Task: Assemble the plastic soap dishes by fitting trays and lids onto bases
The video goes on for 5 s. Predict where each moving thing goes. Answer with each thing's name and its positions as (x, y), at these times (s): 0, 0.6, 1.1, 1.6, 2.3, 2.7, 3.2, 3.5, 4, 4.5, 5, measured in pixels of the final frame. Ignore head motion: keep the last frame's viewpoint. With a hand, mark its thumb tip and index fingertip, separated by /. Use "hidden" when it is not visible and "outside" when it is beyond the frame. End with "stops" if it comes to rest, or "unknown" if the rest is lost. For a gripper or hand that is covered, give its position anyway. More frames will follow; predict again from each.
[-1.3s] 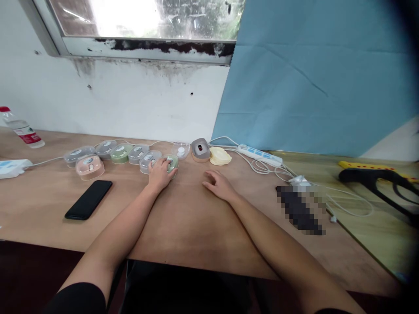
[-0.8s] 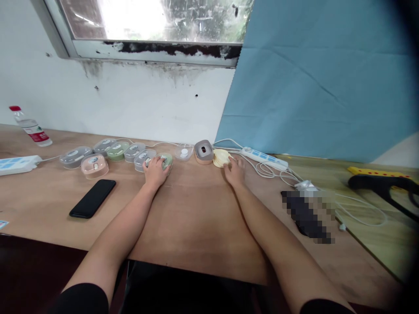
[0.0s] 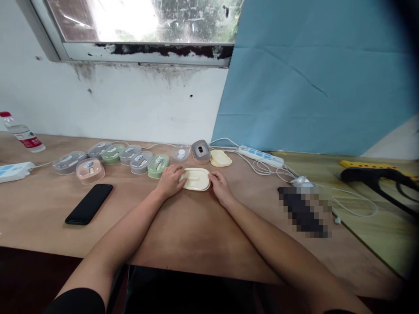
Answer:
cream soap dish base: (196, 179) (198, 185) (199, 188) (201, 197) (201, 197) (201, 197) (201, 197) (201, 198) (200, 193) hidden hidden
gray slotted soap tray: (200, 149) (200, 149) (202, 145) (200, 175) (200, 181) (197, 183) (201, 185) (201, 187) (200, 184) stops
left hand: (186, 179)/(187, 173) (192, 190)/(188, 185) (194, 195)/(194, 181) (190, 184)/(180, 158) (191, 197)/(190, 175) (189, 199)/(188, 171) (193, 199)/(191, 174) (193, 200)/(192, 176) (195, 192)/(191, 174) (180, 161)/(181, 159) (178, 160)/(181, 158)
right hand: (211, 173)/(211, 177) (209, 167)/(210, 157) (206, 156)/(204, 155) (222, 182)/(213, 180) (209, 189)/(211, 171) (207, 195)/(208, 172) (210, 199)/(210, 176) (211, 201)/(210, 179) (209, 198)/(208, 175) stops

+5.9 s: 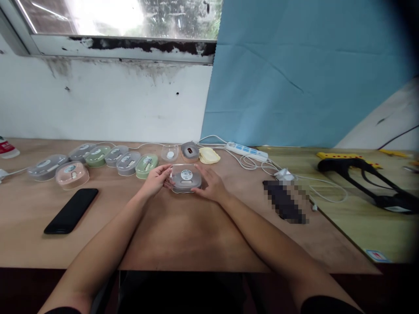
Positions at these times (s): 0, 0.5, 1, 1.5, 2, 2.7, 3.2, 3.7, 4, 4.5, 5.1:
cream soap dish base: (209, 155) (209, 155) (209, 155) (209, 155) (209, 155) (207, 155) (208, 162) (200, 169) (195, 174) (191, 185) (191, 185)
gray slotted soap tray: (187, 183) (187, 183) (186, 184) (187, 183) (187, 177) (171, 172) (166, 171) (162, 169) (161, 168) (157, 167) (155, 165)
clear lid with round sticker: (186, 175) (187, 175) (186, 179) (187, 179) (186, 174) (170, 169) (165, 167) (161, 165) (161, 165) (157, 164) (155, 161)
green lidded soap dish: (147, 166) (147, 166) (147, 166) (147, 166) (147, 166) (147, 166) (142, 166) (141, 164) (142, 162) (138, 162) (137, 159)
gray lidded soap dish: (128, 162) (128, 162) (128, 162) (128, 162) (128, 162) (128, 162) (128, 162) (124, 163) (124, 162) (122, 160) (122, 156)
left hand: (172, 169)/(173, 167) (176, 173)/(173, 167) (178, 179)/(176, 173) (180, 182)/(178, 172) (185, 191)/(187, 177) (173, 180)/(172, 171) (167, 179)/(166, 170) (164, 176)/(161, 169) (165, 174)/(160, 168) (159, 172)/(155, 165) (157, 171)/(154, 163)
right hand: (192, 190)/(196, 163) (195, 185)/(198, 164) (195, 188)/(195, 169) (195, 190)/(196, 170) (199, 179)/(200, 172) (205, 172)/(206, 162) (207, 172)/(210, 174) (213, 164)/(212, 167) (210, 164)/(208, 167) (202, 171)/(201, 172) (193, 161)/(192, 156)

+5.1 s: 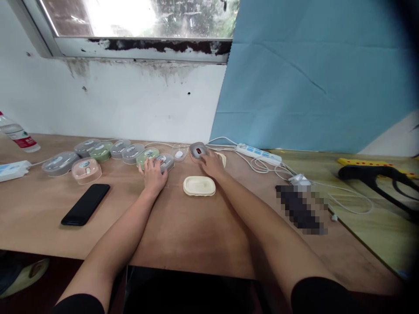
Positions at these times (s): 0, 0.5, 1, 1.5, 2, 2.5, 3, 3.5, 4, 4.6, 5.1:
cream soap dish base: (199, 186) (200, 187) (202, 194) (202, 194) (202, 194) (202, 194) (202, 195) (200, 195) hidden hidden hidden
gray slotted soap tray: (198, 150) (206, 157) (201, 177) (204, 176) (201, 180) (201, 183) stops
left hand: (166, 170)/(163, 162) (197, 199)/(197, 184) (192, 190)/(187, 166) (194, 191)/(189, 167) (194, 190)/(188, 174) (194, 192)/(189, 177) (193, 196)/(188, 180) (193, 196)/(188, 178) (187, 171)/(185, 160) (179, 162)/(178, 159) (182, 157)/(181, 156)
right hand: (202, 161)/(201, 157) (218, 169)/(216, 169) (219, 179)/(214, 175) (217, 174)/(214, 164) (213, 177)/(212, 184) (213, 175)/(210, 184) (209, 181)/(206, 182) (209, 181)/(205, 173) stops

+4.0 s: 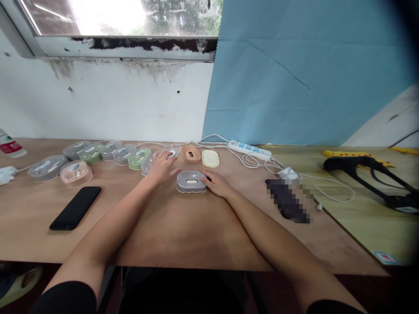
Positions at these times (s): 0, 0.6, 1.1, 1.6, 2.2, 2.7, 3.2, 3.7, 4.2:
gray slotted soap tray: (191, 181) (191, 180) (192, 180) (191, 182) (191, 182) (192, 182) (192, 182) (189, 182) (170, 185)
clear lid with round sticker: (174, 152) (173, 152) (174, 152) (191, 171) (189, 175) (192, 176) (191, 177) (189, 179) (168, 180)
left hand: (179, 169)/(177, 158) (172, 160)/(171, 158) (174, 155)/(173, 155) (184, 162)/(183, 161) (176, 167)/(178, 166) (182, 176)/(181, 170) (182, 178)/(181, 172) (177, 176)/(177, 170) (194, 192)/(191, 184)
right hand: (201, 177)/(198, 170) (201, 178)/(198, 169) (202, 177)/(198, 170) (198, 182)/(212, 155) (193, 195)/(194, 166) (198, 187)/(195, 167) (198, 187)/(195, 168) (196, 191)/(195, 169) (191, 191)/(190, 171)

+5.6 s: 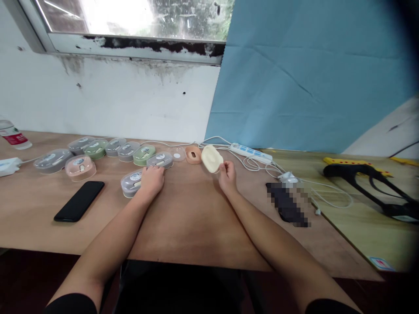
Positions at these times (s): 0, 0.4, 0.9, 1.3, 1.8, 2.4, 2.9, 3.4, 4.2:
cream soap dish base: (211, 159) (197, 180) (197, 192) (199, 191) (200, 193) (197, 198) stops
pink slotted soap tray: (193, 154) (193, 154) (193, 154) (193, 154) (202, 162) (200, 173) (199, 174) (197, 180) (196, 189)
left hand: (162, 175)/(164, 174) (182, 177)/(184, 172) (195, 201)/(194, 184) (194, 203)/(197, 182) (195, 208)/(196, 183) (190, 185)/(181, 159) (193, 185)/(183, 162) (185, 180)/(183, 177) (188, 192)/(179, 190)
right hand: (221, 164)/(220, 166) (209, 169)/(207, 171) (209, 178)/(206, 182) (203, 168)/(199, 159) (203, 169)/(205, 169) (211, 177)/(212, 172) (210, 181)/(213, 161) (204, 192)/(201, 172) (207, 201)/(199, 181)

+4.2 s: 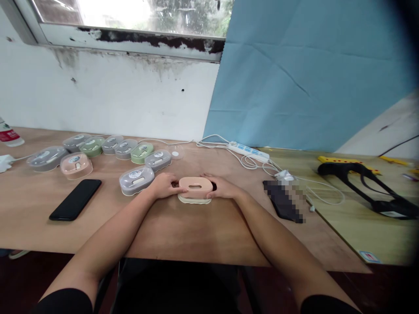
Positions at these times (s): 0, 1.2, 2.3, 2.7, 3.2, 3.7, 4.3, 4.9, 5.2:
cream soap dish base: (194, 199) (196, 196) (195, 190) (194, 188) hidden hidden hidden hidden hidden
pink slotted soap tray: (195, 187) (196, 184) (195, 178) (194, 178) (190, 178) (189, 179) (193, 183) stops
clear lid with round sticker: (175, 154) (175, 154) (175, 154) (175, 154) (175, 154) (175, 154) (212, 159) (203, 164) (203, 167)
left hand: (187, 190)/(177, 188) (186, 197)/(181, 183) (187, 191)/(180, 176) (188, 189)/(182, 171) (188, 194)/(181, 167) (186, 191)/(184, 169) (191, 192)/(187, 171) (190, 183)/(181, 158) (188, 180)/(182, 158)
right hand: (206, 199)/(198, 179) (205, 200)/(197, 177) (202, 190)/(202, 166) (202, 189)/(201, 168) (201, 181)/(199, 167) (185, 163)/(183, 153) (220, 165)/(219, 169) (223, 166)/(213, 170) (220, 169)/(216, 161)

